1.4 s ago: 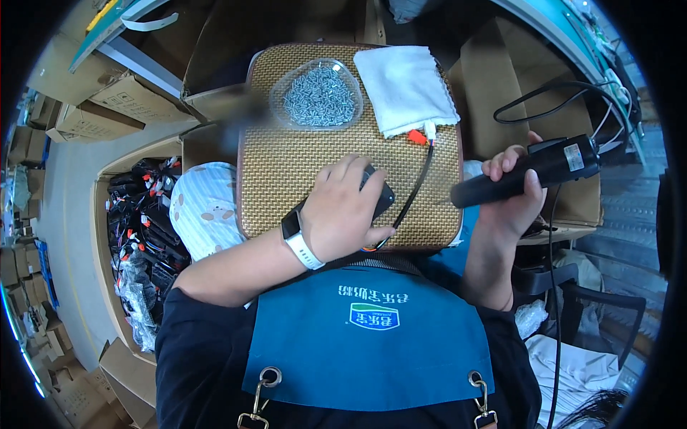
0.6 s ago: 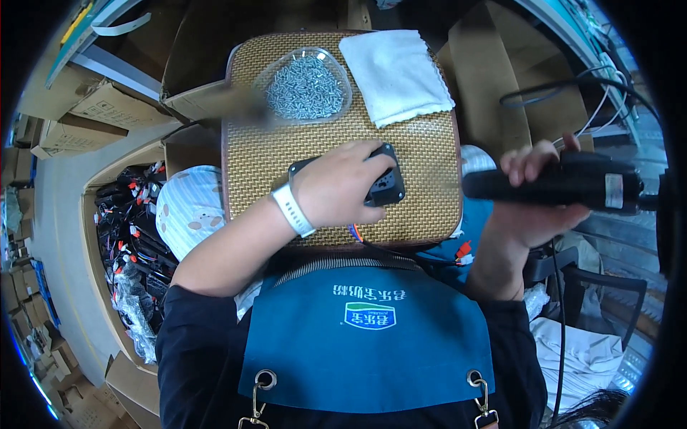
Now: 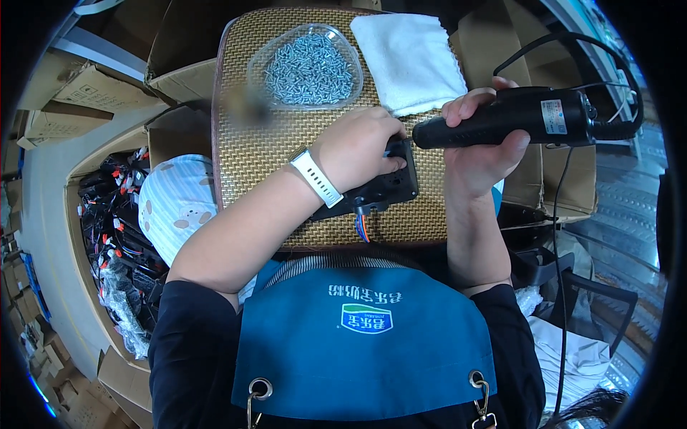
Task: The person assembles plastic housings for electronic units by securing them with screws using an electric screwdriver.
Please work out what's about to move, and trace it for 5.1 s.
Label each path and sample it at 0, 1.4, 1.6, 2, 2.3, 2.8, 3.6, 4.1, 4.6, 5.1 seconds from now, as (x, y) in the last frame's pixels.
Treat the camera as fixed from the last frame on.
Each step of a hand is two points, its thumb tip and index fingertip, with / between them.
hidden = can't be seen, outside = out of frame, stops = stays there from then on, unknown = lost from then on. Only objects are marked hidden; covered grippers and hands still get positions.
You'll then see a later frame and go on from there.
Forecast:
black electric screwdriver: (510, 118) (512, 111) (519, 126) (550, 186) (543, 170) (419, 74) (394, 74) (384, 81) (451, 99) (421, 184)
black display unit with cable: (365, 184) (365, 185) (366, 185) (356, 184) (356, 184) (349, 177) (354, 175) (352, 178) stops
black plastic back cover: (367, 184) (367, 184) (368, 185) (357, 181) (357, 181) (348, 175) (351, 173) (348, 177) (344, 181) (344, 181)
left hand: (397, 162)/(400, 136) (393, 160)/(403, 135) (397, 157)/(404, 137) (405, 135)/(397, 130) (320, 67)/(316, 59) (327, 210)/(313, 152) (338, 196)/(326, 147) (335, 192)/(328, 144) (339, 142)/(332, 137) (326, 133)/(347, 95)
right hand: (531, 143)/(488, 73) (529, 131)/(490, 74) (550, 153)/(504, 78) (586, 263)/(576, 138) (592, 253)/(564, 107) (496, 108)/(377, 15) (417, 99)/(355, 40) (358, 132)/(336, 55) (537, 157)/(423, 33) (478, 258)/(380, 126)

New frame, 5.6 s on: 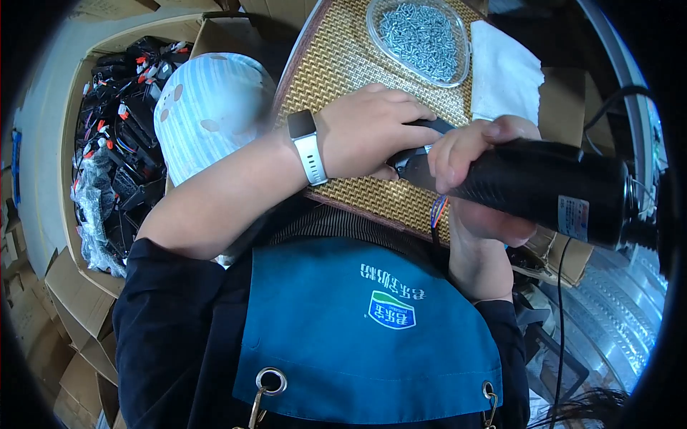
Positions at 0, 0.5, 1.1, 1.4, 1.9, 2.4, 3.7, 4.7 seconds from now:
black electric screwdriver: (521, 183) (529, 185) (572, 194) (592, 207) (570, 258) (573, 241) (563, 279) (555, 281)
black display unit with cable: (427, 150) (430, 152) (453, 161) (453, 161) (465, 166) (461, 167) (456, 157) (450, 152)
black plastic back cover: (427, 148) (432, 150) (454, 159) (454, 159) (462, 164) (459, 165) (455, 155) (450, 151)
left hand: (392, 167)/(440, 137) (388, 166)/(437, 135) (419, 151)/(413, 136) (445, 99)/(432, 87) (439, 204)/(491, 179) (434, 185)/(488, 180) (470, 199)/(480, 196) (474, 192)/(478, 190)
right hand: (537, 266)/(498, 118) (544, 268)/(506, 128) (600, 278)/(607, 159) (614, 295)/(638, 198) (571, 306)/(582, 222) (567, 288)/(572, 200) (549, 329)/(583, 247) (530, 328)/(570, 254)

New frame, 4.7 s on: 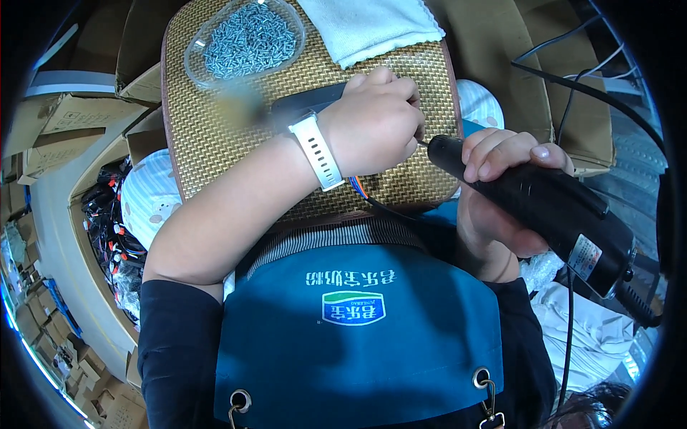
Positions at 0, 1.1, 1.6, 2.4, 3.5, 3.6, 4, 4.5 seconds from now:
black electric screwdriver: (537, 201) (582, 190) (485, 79) (414, 82) (414, 82) (414, 82) (414, 82) (416, 65)
black display unit with cable: (335, 118) (339, 120) (339, 120) (353, 111) (345, 112) (342, 123) (52, 144) (149, 41)
black plastic back cover: (335, 116) (339, 117) (339, 117) (357, 104) (579, 107) (560, 87) hidden hidden
left hand: (402, 136)/(411, 130) (423, 134)/(416, 131) (323, 63)/(314, 25) (331, 140)/(351, 100) (313, 167)/(325, 104) (308, 179)/(324, 117) (38, 201)/(63, 127) (105, 71)/(124, 51)
right hand: (526, 284)/(544, 145) (607, 264)/(609, 157) (493, 72)/(485, 49) (352, 183)/(360, 151) (568, 111)/(584, 104) (560, 103)/(578, 94) (510, 85)/(526, 66) (410, 105)/(431, 54)

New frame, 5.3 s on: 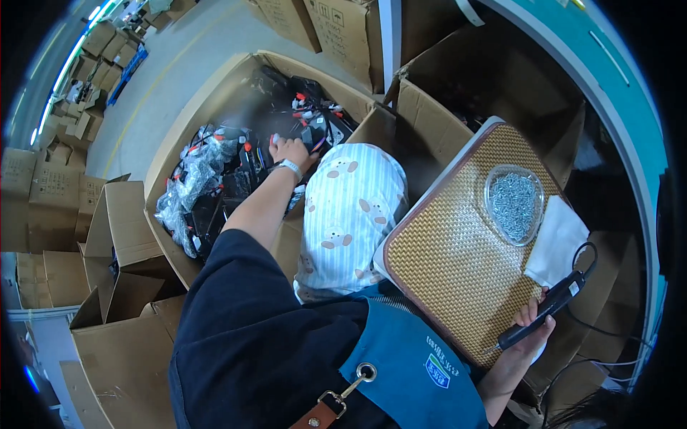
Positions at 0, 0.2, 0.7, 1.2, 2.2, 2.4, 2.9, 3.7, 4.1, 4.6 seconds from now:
black electric screwdriver: (543, 308) (544, 309) (543, 311) (544, 310) (544, 311) (546, 309) (580, 351) (575, 322) (576, 314) (576, 327)
black display unit with cable: hidden hidden hidden (330, 251) (403, 261) (468, 292) (485, 300) (481, 294) stops
left hand: (313, 154)/(296, 145) (312, 152)/(301, 150) (258, 105)/(267, 108) (373, 237)/(369, 224) (411, 279)/(440, 235) (427, 316)/(486, 308) (470, 324)/(497, 303) (482, 308)/(516, 280) (486, 312)/(515, 283) (509, 293)/(512, 284)
right hand: (549, 314)/(543, 285) (551, 315)/(543, 285) (551, 317)/(545, 288) (549, 317)/(541, 286) (550, 316)/(543, 284) (557, 312)/(548, 281) (578, 343)/(589, 326) (567, 312)/(586, 295) (561, 297)/(580, 286) (571, 322)/(592, 300)

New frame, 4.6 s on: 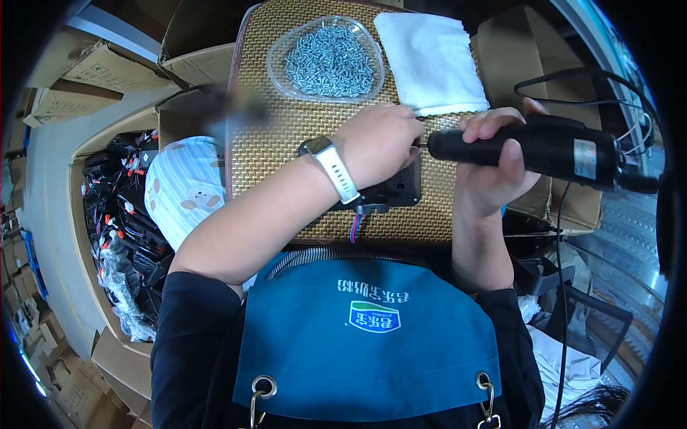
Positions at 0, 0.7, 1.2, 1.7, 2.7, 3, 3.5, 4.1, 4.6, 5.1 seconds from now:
black electric screwdriver: (528, 149) (527, 214) (513, 213) (537, 209) (515, 242) (514, 243) (533, 245) (550, 230) (516, 118) (532, 138)
black display unit with cable: (370, 184) (361, 171) (361, 183) (360, 188) (360, 191) (360, 191) (359, 180) (359, 180) (409, 175) (412, 178)
left hand: (413, 152)/(410, 139) (383, 86)/(389, 73) (411, 180)/(418, 175) (412, 191)/(419, 185) (404, 197)/(415, 192) (404, 202)/(416, 194) (414, 202)/(418, 192) (332, 161)/(324, 118) (371, 203)/(386, 157) (388, 63)/(377, 51)
right hand: (514, 144)/(527, 93) (509, 221)/(528, 156) (471, 207)/(503, 156) (545, 218)/(545, 156) (499, 256)/(527, 190) (494, 254)/(525, 191) (536, 269)/(557, 200) (564, 255)/(580, 186) (501, 111)/(506, 52) (529, 129)/(537, 85)

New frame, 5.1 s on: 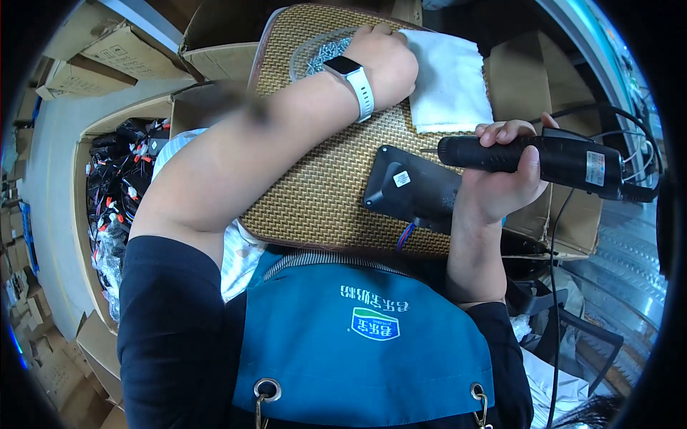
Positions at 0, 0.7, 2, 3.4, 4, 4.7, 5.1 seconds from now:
black electric screwdriver: (534, 159) (533, 155) (496, 138) (483, 144) (490, 153) (436, 186) (423, 201)
black display unit with cable: (421, 191) (421, 191) (421, 191) (406, 192) (408, 191) (396, 185) (396, 184)
left hand: (402, 79)/(393, 66) (404, 76)/(405, 68) (371, 120)/(379, 92) (374, 154)/(377, 143) (382, 155)/(383, 145) (384, 151)/(386, 144) (386, 152)/(392, 142)
right hand: (531, 149)/(542, 109) (533, 147)/(541, 99) (484, 141)/(484, 80) (445, 134)/(473, 90) (481, 152)/(495, 92) (425, 242)/(418, 125) (413, 266)/(395, 167)

